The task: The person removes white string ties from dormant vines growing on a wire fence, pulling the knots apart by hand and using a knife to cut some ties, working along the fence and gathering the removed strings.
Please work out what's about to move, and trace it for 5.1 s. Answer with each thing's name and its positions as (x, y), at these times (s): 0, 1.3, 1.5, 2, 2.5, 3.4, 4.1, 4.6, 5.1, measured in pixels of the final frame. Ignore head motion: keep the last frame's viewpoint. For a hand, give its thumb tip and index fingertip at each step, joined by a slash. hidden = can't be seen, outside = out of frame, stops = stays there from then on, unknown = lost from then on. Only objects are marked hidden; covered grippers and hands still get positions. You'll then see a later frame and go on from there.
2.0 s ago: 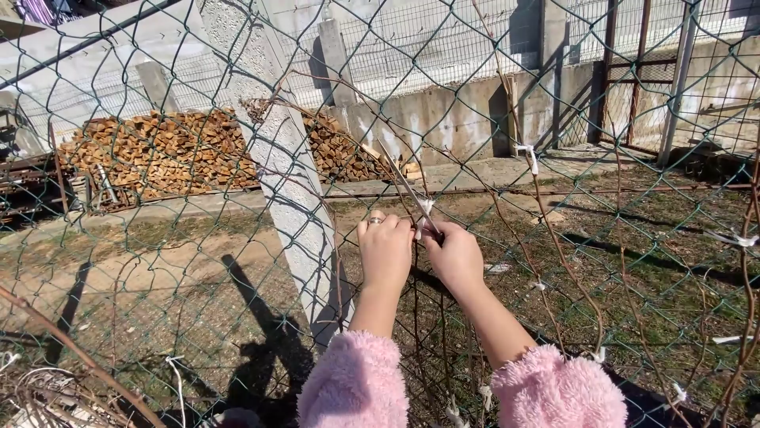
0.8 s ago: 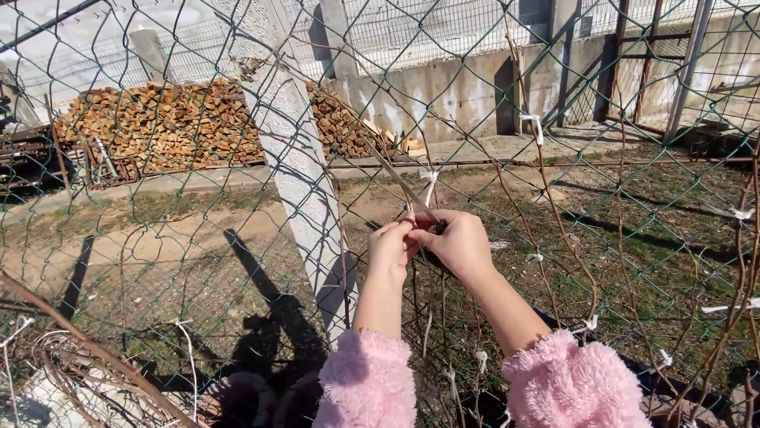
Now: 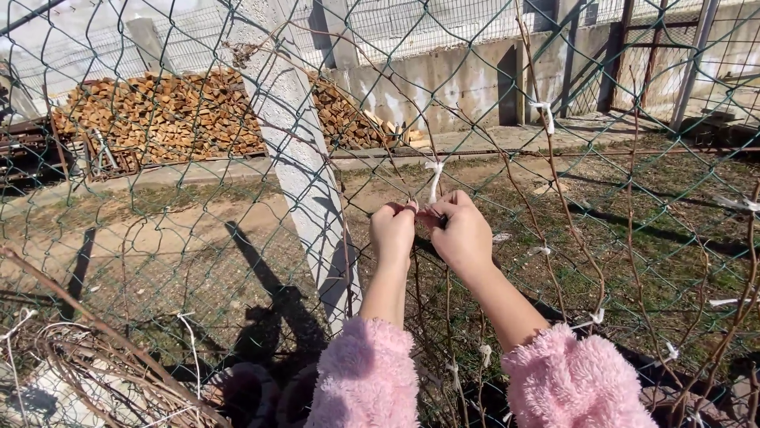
black-handled kitchen knife: (435, 216) (453, 181) (446, 186) (453, 190) (449, 185) (453, 193) (446, 202) (440, 203) (439, 203)
length of white string: (413, 207) (413, 205) (405, 211) (407, 213) (410, 204) (410, 285) (409, 210) stops
left hand: (413, 206)/(416, 219) (407, 212)/(412, 213) (405, 221)/(412, 215) (409, 213)/(412, 216) (410, 210)/(412, 217) (402, 218)/(412, 227) (410, 211)/(413, 214) (417, 215)/(408, 214) (412, 220)/(408, 225)
right hand: (431, 221)/(425, 218) (418, 208)/(426, 200) (402, 206)/(410, 203) (415, 215)/(423, 213) (422, 200)/(426, 193) (424, 216)/(422, 205) (414, 226)/(427, 213) (431, 207)/(423, 205) (424, 216)/(422, 216)

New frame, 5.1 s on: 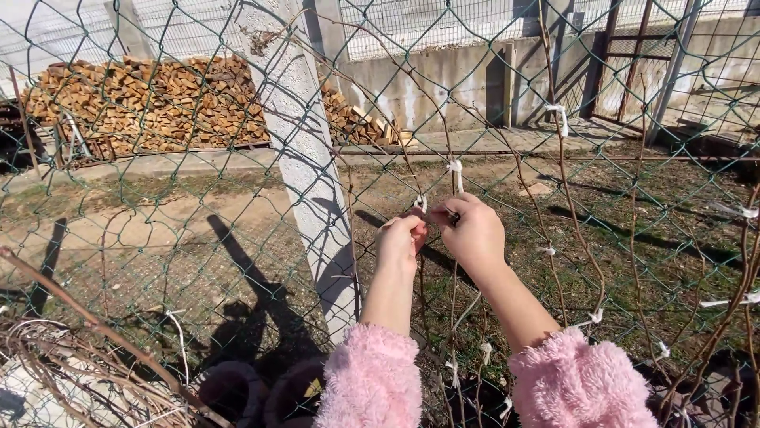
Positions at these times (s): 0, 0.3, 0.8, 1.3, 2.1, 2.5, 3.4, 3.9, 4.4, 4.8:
black-handled kitchen knife: (455, 204) (457, 189) (464, 177) (461, 187) (452, 202) (420, 212) (472, 211) (434, 338) (441, 353) (510, 301)
length of white string: (422, 207) (423, 211) (421, 210) (424, 215) (424, 216) (420, 221) (429, 225) (427, 269) (427, 278) (422, 297)
right hand: (439, 217)/(437, 217) (429, 212)/(434, 216) (424, 212)/(443, 204) (414, 220)/(431, 209) (434, 232)/(439, 229) (433, 229)/(434, 226) (441, 240)/(450, 237) (427, 353)/(437, 333) (430, 347)/(429, 339) (464, 304)/(485, 289)

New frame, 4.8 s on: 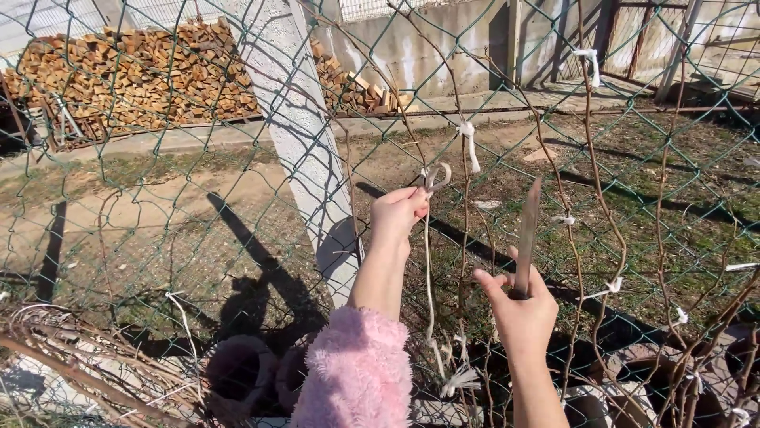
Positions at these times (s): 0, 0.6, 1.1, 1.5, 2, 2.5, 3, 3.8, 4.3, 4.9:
black-handled kitchen knife: (522, 269) (476, 141) (542, 143) (623, 149) (601, 284) (560, 270) (454, 185) (445, 169) (427, 156) (443, 178)
length of white string: (429, 267) (424, 181) (453, 182) (464, 190) (485, 233) (471, 234) (427, 181) (422, 177) (414, 177) (421, 185)
left hand: (427, 194)/(425, 190) (416, 193)/(414, 189) (423, 194)/(420, 188) (426, 190)/(417, 189) (432, 196)/(419, 186) (429, 192)/(415, 183) (430, 185)/(425, 178) (424, 191)/(424, 181) (406, 190)/(409, 188) (406, 196)/(414, 191)
right hand: (473, 273)/(496, 257) (447, 172)/(452, 172) (473, 173)/(469, 168) (544, 185)/(523, 184) (555, 293)/(564, 338) (529, 294)/(518, 281) (440, 185)/(435, 181) (434, 191)/(451, 179) (445, 166)/(442, 151) (463, 190)/(460, 172)

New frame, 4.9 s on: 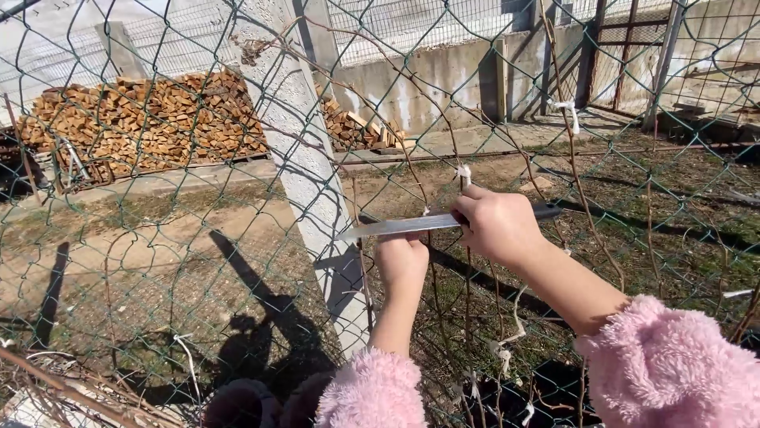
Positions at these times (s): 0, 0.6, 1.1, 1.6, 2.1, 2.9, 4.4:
black-handled kitchen knife: (446, 221) (429, 199) (435, 251) (473, 226) (455, 244) (449, 251) (445, 251)
left hand: (411, 239)/(419, 234) (418, 221)/(425, 219) (422, 212)/(437, 225) (412, 232)/(426, 240) (421, 239)/(433, 247) (420, 240)/(432, 246) (421, 248)/(420, 252)
right hand: (465, 232)/(462, 216) (443, 206)/(445, 202) (452, 260)/(445, 250) (484, 246)/(495, 253) (473, 255)/(480, 259) (470, 261)/(471, 256) (465, 271)/(465, 265)

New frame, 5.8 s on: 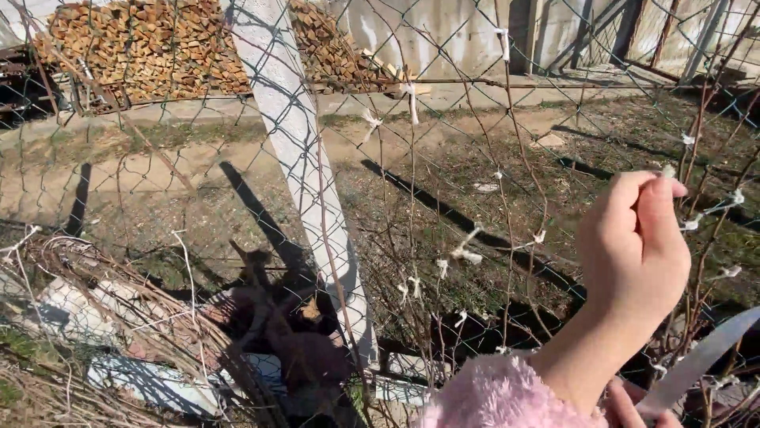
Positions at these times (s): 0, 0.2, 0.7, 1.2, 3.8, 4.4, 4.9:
black-handled kitchen knife: (679, 378) outside outside outside hidden outside outside
length of white string: (667, 174) outside (552, 417) outside hidden hidden outside
left hand: (659, 186)/(679, 193) outside (557, 388)/(567, 392) outside outside outside outside
right hand: (623, 383)/(623, 385) (698, 374)/(705, 377) outside outside unknown

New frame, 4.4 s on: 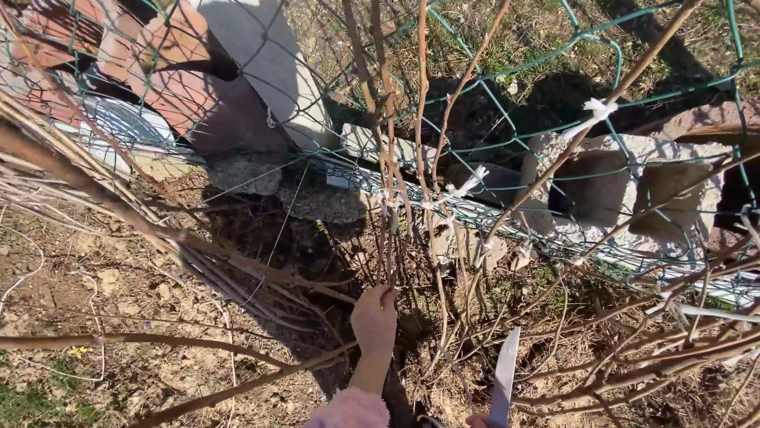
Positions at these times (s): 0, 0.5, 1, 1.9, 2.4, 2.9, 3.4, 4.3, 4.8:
black-handled kitchen knife: (501, 398) (480, 323) (438, 248) (446, 226) (441, 223) (446, 224) stops
length of white string: hidden (437, 286) (433, 265) (424, 226) (426, 231) stops
left hand: (393, 291)/(390, 288) (400, 271)/(400, 275) (407, 271)/(403, 268) (398, 261)/(412, 218) (409, 263)/(402, 234) (407, 259)/(414, 202) (414, 257)/(413, 204) (414, 254)/(416, 197) (412, 253)/(413, 203)
right hand: (479, 382)/(476, 382) (453, 332)/(456, 322) (432, 255)/(439, 247) (422, 240)/(432, 233) (421, 234)/(426, 227) (423, 234)/(425, 230) (425, 231)/(428, 230) stops

